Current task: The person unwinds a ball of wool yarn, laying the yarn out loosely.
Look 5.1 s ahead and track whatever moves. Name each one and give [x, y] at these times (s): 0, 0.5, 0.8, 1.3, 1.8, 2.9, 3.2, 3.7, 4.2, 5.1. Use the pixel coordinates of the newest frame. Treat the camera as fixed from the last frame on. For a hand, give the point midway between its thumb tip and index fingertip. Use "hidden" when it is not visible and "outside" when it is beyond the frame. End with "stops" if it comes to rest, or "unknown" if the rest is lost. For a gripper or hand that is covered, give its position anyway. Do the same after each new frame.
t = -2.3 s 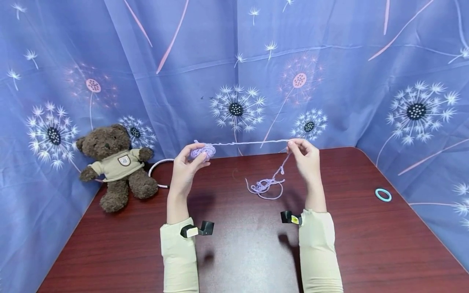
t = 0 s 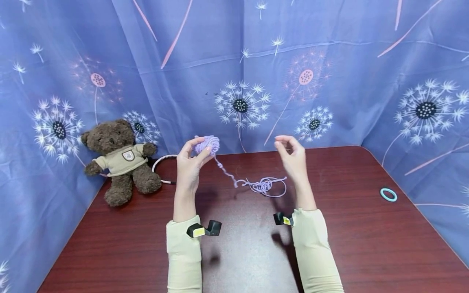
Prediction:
ball of lilac wool yarn: [207, 146] [218, 146] [213, 145] [209, 145] [211, 147] [199, 146] [201, 145] [198, 145] [200, 146] [222, 148]
left hand: [210, 145] [220, 146] [214, 146] [210, 146] [212, 146] [202, 145] [202, 144] [200, 145] [201, 145] [224, 147]
right hand: [278, 141] [227, 160] [232, 158] [262, 145] [280, 140] [282, 139] [285, 139] [294, 136] [300, 136] [244, 149]

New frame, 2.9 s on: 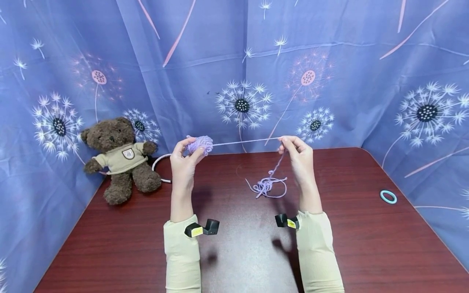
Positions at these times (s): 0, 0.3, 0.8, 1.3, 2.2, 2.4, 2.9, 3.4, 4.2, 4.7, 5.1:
ball of lilac wool yarn: [200, 146] [202, 144] [200, 144] [201, 145] [224, 148] [228, 149] [217, 147] [212, 147] [215, 148] stops
left hand: [203, 144] [204, 144] [201, 144] [203, 144] [226, 146] [230, 148] [220, 147] [215, 146] [217, 146] stops
right hand: [284, 139] [287, 139] [296, 137] [302, 137] [246, 149] [242, 152] [256, 148] [284, 140] [270, 144] [229, 160] [238, 158]

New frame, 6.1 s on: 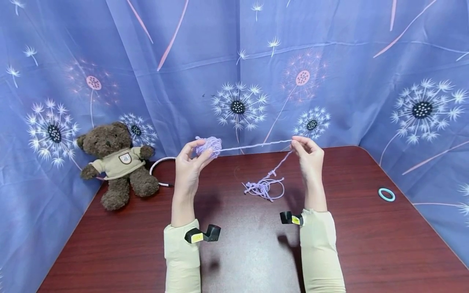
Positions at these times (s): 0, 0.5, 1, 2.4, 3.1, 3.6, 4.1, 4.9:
ball of lilac wool yarn: [209, 147] [199, 148] [199, 150] [227, 154] [216, 152] [208, 150] [206, 151] [214, 151]
left hand: [210, 147] [201, 147] [200, 149] [228, 153] [219, 151] [209, 149] [208, 149] [216, 150]
right hand: [296, 139] [301, 138] [309, 138] [236, 162] [268, 144] [278, 142] [314, 139] [280, 143]

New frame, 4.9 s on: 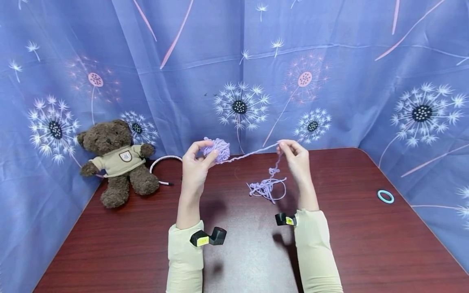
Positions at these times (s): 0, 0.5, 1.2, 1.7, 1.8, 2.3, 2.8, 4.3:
left hand: [218, 150] [221, 149] [223, 150] [216, 149] [215, 149] [211, 147] [209, 148] [218, 147]
right hand: [282, 143] [250, 152] [230, 166] [270, 147] [276, 145] [293, 142] [305, 142] [268, 146]

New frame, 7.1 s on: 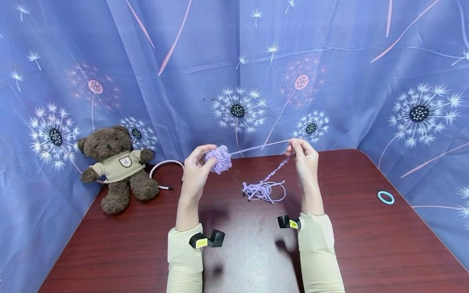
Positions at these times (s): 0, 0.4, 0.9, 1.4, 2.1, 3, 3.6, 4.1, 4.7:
ball of lilac wool yarn: [218, 159] [205, 156] [208, 157] [208, 155] [217, 155] [222, 158] [216, 157] [201, 154] [201, 154]
left hand: [218, 154] [204, 151] [208, 152] [210, 153] [218, 154] [224, 155] [217, 155] [204, 151] [202, 150]
right hand: [293, 141] [303, 141] [300, 141] [276, 145] [229, 165] [236, 161] [246, 157] [264, 150] [296, 145]

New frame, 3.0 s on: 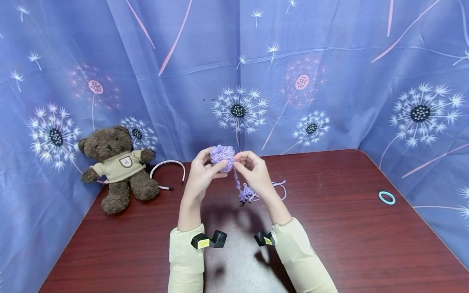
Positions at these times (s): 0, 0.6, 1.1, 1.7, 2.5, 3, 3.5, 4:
ball of lilac wool yarn: [223, 158] [216, 157] [202, 154] [201, 154] [209, 155] [216, 156] [214, 156] [206, 155]
left hand: [225, 155] [217, 155] [205, 151] [202, 151] [210, 151] [217, 152] [216, 152] [207, 151]
right hand: [236, 161] [246, 157] [264, 151] [297, 145] [286, 146] [237, 159] [241, 159] [276, 146]

